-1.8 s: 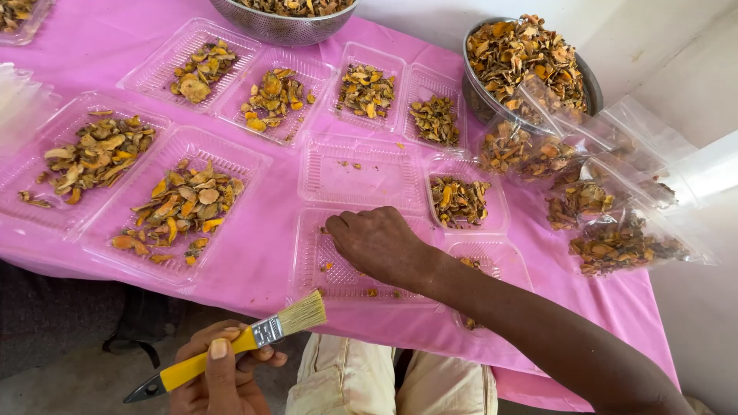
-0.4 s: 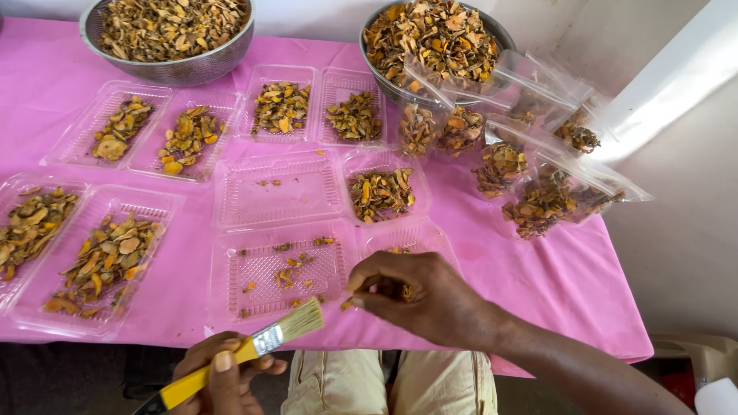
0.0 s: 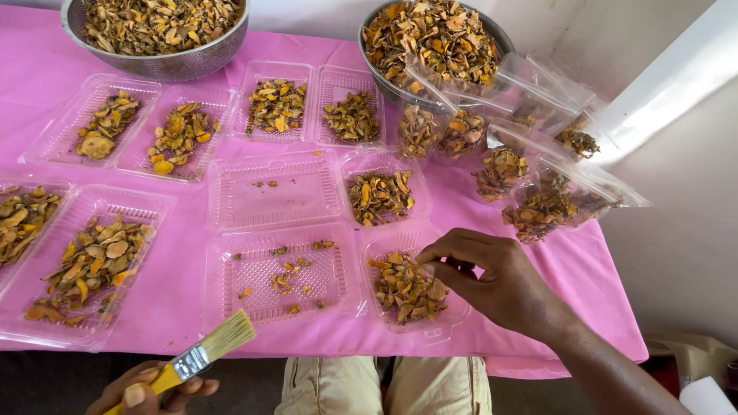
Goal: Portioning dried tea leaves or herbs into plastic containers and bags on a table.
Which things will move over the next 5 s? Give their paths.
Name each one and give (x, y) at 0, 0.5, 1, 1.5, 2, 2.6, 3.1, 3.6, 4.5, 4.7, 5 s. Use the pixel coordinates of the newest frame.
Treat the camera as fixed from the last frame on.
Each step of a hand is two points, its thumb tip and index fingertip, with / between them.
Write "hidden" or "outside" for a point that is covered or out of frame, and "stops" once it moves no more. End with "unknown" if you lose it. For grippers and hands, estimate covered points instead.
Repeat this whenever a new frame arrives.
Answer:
yellow-handled paintbrush: (175, 373) (184, 374) (187, 380) (183, 374) (187, 375) (226, 363) (194, 368) (179, 370) (223, 359) stops
small dried herb piece: hidden hidden hidden hidden (303, 273) (291, 306) (302, 288) hidden hidden hidden hidden
left hand: (141, 401)/(150, 374) (155, 398)/(164, 379) (158, 398)/(173, 378) (153, 383)/(169, 373) (157, 383)/(177, 373) (208, 372)/(218, 362) (165, 380)/(180, 365) (147, 378)/(167, 366) (214, 355)/(232, 352) stops
right hand: (429, 267)/(419, 262) (376, 270)/(370, 264) (316, 263)/(283, 259) (306, 265)/(305, 268) (306, 272)/(309, 273) (296, 310)/(298, 312) (307, 290)/(309, 294) (408, 287)/(413, 284) (348, 243)/(318, 244) stops

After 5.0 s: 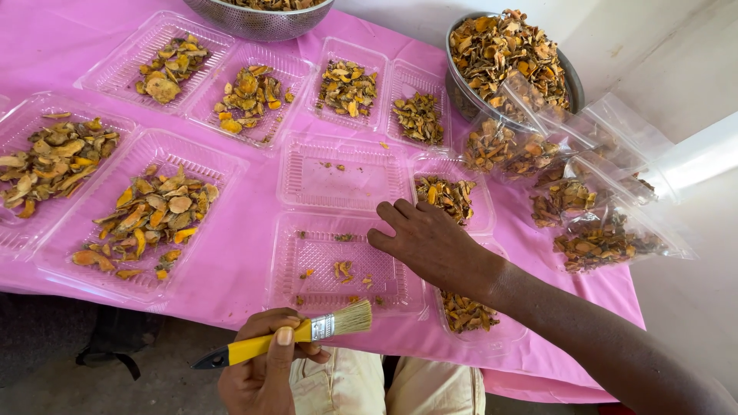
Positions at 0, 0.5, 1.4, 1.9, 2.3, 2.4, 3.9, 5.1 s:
yellow-handled paintbrush: (291, 334) (290, 334) (287, 338) (253, 344) (272, 338) (273, 338) (275, 344) (300, 332)
left hand: (283, 329)/(296, 325) (283, 330)/(294, 323) (277, 332)/(292, 330) (242, 341)/(251, 333) (262, 332)/(275, 327) (264, 332)/(276, 328) (268, 345)/(279, 335) (285, 336)/(291, 321)
right hand: (406, 239)/(379, 236) (400, 238)/(385, 239) (356, 270)/(359, 267) (367, 266)/(334, 259) (364, 250)/(347, 250) (373, 229)/(350, 228) (350, 269)/(348, 267) (461, 287)/(450, 280)

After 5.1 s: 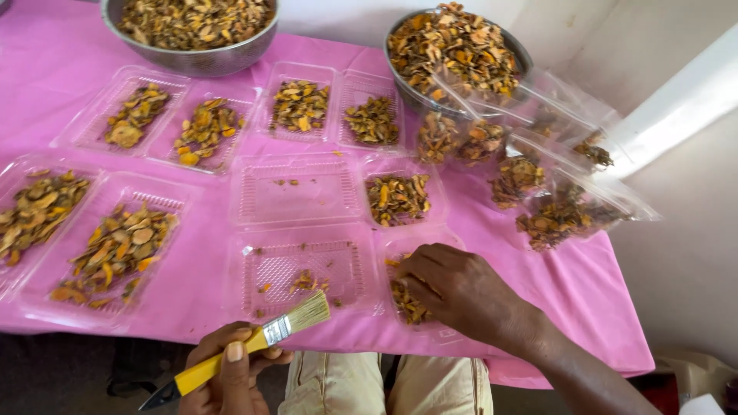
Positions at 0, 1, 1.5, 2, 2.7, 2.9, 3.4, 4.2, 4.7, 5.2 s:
yellow-handled paintbrush: (249, 342) (479, 244) (409, 266) (365, 244) (365, 233) (360, 236) (349, 241) (437, 161) (410, 178) (393, 199)
left hand: (232, 347)/(243, 333) (316, 278)/(313, 253) (304, 289)/(300, 267) (287, 289)/(287, 287) (289, 281)/(286, 283) (292, 277)/(289, 279) (298, 279)/(302, 271) (425, 286)/(416, 269) (306, 283)/(298, 283) (296, 287)/(293, 287)
right hand: (406, 282)/(399, 276) (453, 251)/(438, 228) (395, 279)/(370, 250) (357, 260)/(343, 254) (360, 246)/(353, 245) (356, 252)/(341, 246) (341, 257)/(332, 255) (419, 171)/(409, 160) (393, 189)/(387, 182) (378, 211)/(377, 210)

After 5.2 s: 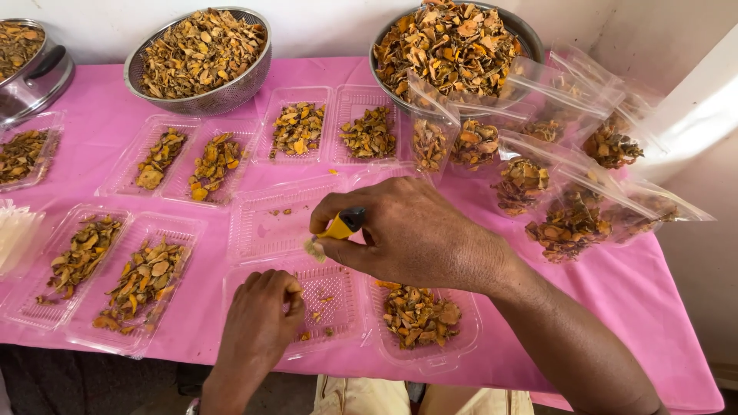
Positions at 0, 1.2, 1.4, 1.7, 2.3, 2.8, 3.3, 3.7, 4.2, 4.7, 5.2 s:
yellow-handled paintbrush: (336, 229) (356, 197) (351, 201) (343, 208) (340, 213) (314, 297) (351, 195) (368, 185) (352, 201) stops
small dried herb piece: hidden hidden hidden (260, 322) (286, 318) (280, 307) (323, 303) hidden hidden hidden hidden
left hand: (298, 306)/(294, 307) (395, 306)/(384, 314) (290, 313)/(289, 308) (270, 334)/(270, 311) (273, 323)/(278, 328) (276, 307)/(281, 300) (322, 305)/(323, 298) (419, 320)/(415, 314) (266, 331)/(259, 324) (259, 325)/(257, 323) (314, 318)/(315, 318)
right hand: (316, 244)/(321, 241) (328, 212)/(329, 203) (327, 215)/(327, 206) (326, 223)/(323, 216) (320, 229)/(317, 224) (311, 319)/(295, 315) (326, 219)/(323, 209) (339, 199)/(339, 187) (324, 218)/(326, 212) (318, 223)/(324, 216) (319, 221)/(323, 213)

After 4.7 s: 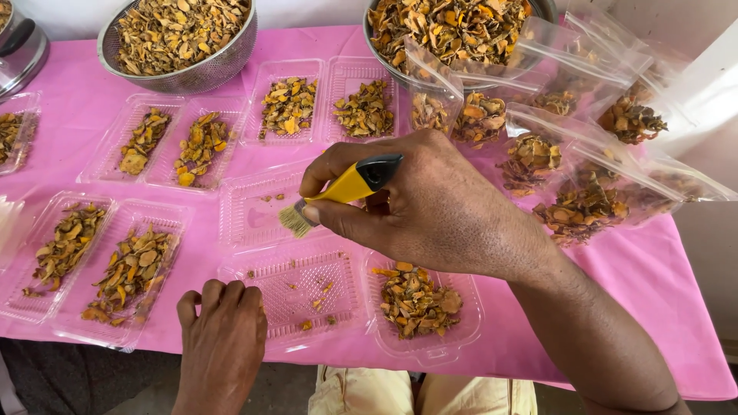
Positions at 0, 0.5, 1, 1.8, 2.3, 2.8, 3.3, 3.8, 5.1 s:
yellow-handled paintbrush: (339, 191) (336, 191) (333, 197) (326, 202) (322, 208) (332, 253) (311, 243) (372, 166) (276, 285)
left hand: (256, 314)/(253, 312) (312, 306)/(312, 307) (305, 308)/(313, 309) (316, 290)/(314, 296) (322, 290)/(318, 296) (291, 296)/(291, 286) (282, 276)/(285, 283) (428, 294)/(413, 296) (227, 335)/(222, 313)
right hand: (304, 215)/(311, 206) (305, 213)/(310, 202) (306, 218)/(309, 208) (306, 219)/(306, 210) (306, 228)/(302, 216) (327, 271)/(338, 271) (307, 262)/(298, 262) (333, 187)/(335, 172) (275, 301)/(243, 297)

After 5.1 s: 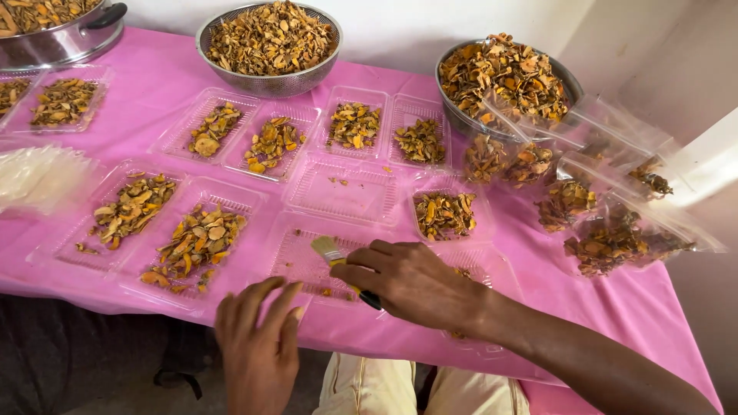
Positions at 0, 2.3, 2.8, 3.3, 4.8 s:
empty clear zip bag: hidden hidden outside (293, 286) outside
left hand: (296, 311)/(298, 289) (26, 167)/outside outside (227, 288)/(230, 296) outside

